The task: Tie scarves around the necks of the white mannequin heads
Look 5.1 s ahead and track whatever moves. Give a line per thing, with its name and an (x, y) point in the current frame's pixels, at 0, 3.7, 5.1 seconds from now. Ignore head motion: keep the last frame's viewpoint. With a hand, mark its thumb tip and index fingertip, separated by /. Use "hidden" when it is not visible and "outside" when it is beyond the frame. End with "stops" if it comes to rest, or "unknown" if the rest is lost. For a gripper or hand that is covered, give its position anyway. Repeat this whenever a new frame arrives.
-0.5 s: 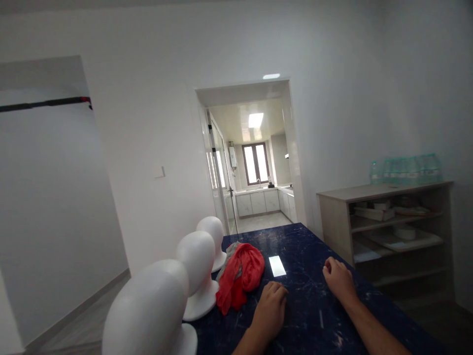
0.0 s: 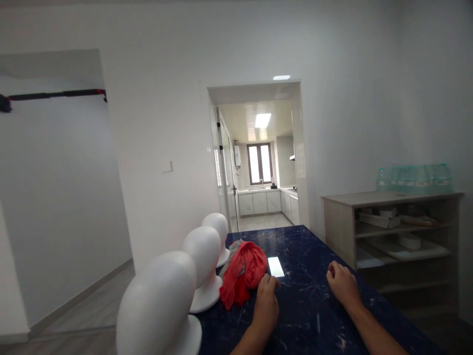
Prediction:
thin coral-red scarf: (243, 271) hidden (275, 246)
right hand: (331, 271)/(330, 272) (331, 273)/(329, 272) (283, 240)/(278, 241)

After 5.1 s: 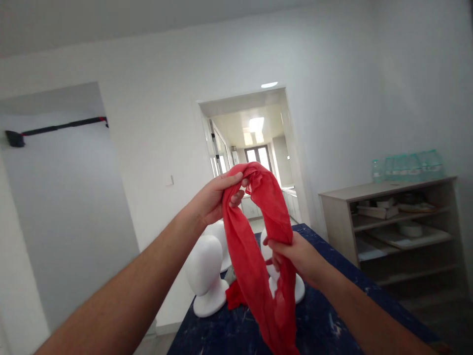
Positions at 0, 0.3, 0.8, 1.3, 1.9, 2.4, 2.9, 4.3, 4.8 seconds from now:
thin coral-red scarf: (262, 247) (263, 192) (259, 242) (275, 249) (296, 216) (309, 282) (310, 292) (286, 296) (286, 300)
left hand: (243, 176)/(248, 178) (227, 182)/(230, 182) (250, 181)/(255, 182) (248, 195)/(245, 200) (252, 227)/(255, 223) (251, 268)/(251, 265) (269, 280)/(272, 294) (284, 289)/(285, 285) (286, 290)/(285, 276)
right hand: (268, 241)/(266, 242) (291, 217)/(285, 221) (264, 268)/(254, 248) (287, 301)/(275, 299) (313, 217)/(309, 219) (298, 250)/(294, 253) (302, 261)/(297, 259) (290, 289)/(291, 290) (278, 296)/(278, 289)

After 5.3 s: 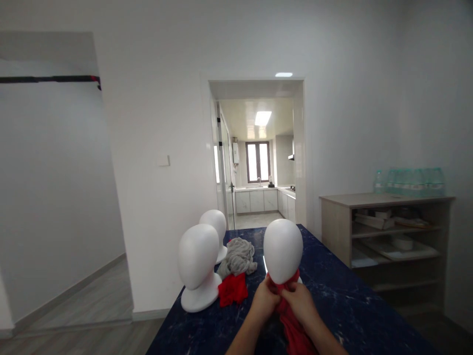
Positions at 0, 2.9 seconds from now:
thin coral-red scarf: (287, 306) (296, 291)
left hand: (289, 299)/(284, 279) (283, 303)/(270, 268)
right hand: (281, 289)/(279, 293) (320, 307)/(326, 317)

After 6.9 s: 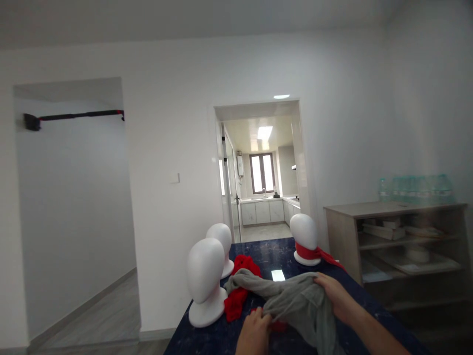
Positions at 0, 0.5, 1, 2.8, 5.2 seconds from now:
white mannequin head: (206, 279) (206, 279) (206, 279) (206, 279) (257, 267)
gray scarf: (296, 300) (298, 295) (339, 250) (308, 293) (365, 341)
left hand: (265, 330)/(271, 320) (271, 309)/(271, 279) (280, 261)/(282, 263) (279, 243)/(273, 246) (264, 282)/(256, 267)
right hand: (312, 283)/(310, 281) (339, 258)/(331, 257) (409, 229)/(397, 236) (361, 309)/(351, 300) (350, 296)/(362, 318)

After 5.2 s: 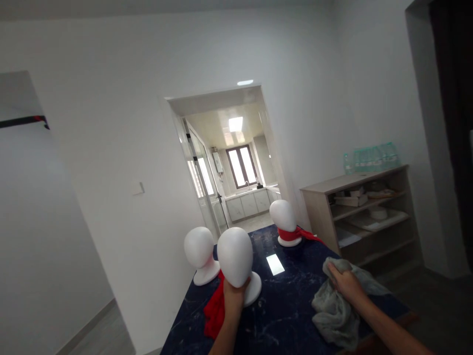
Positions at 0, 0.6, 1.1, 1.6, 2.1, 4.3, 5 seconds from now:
white mannequin head: (236, 264) (262, 255) stops
gray scarf: (340, 302) (339, 298) (339, 294) (303, 321) (295, 304) (303, 279) (319, 286)
left hand: (249, 276)/(239, 263) (278, 270)/(264, 258) (266, 297)/(261, 299) (282, 335)/(290, 324) (246, 280)/(246, 290) (283, 280)/(280, 271) (282, 282)/(280, 272)

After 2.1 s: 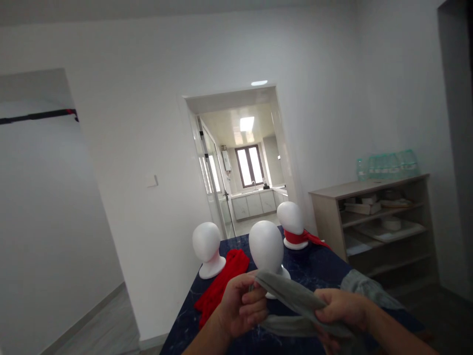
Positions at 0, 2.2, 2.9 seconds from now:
gray scarf: (303, 306) (309, 283) (326, 291)
left hand: (256, 277)/(255, 286) (288, 281)/(286, 272) (288, 283)/(286, 273)
right hand: (320, 312)/(326, 335) (281, 263)/(286, 259) (291, 293)/(283, 287)

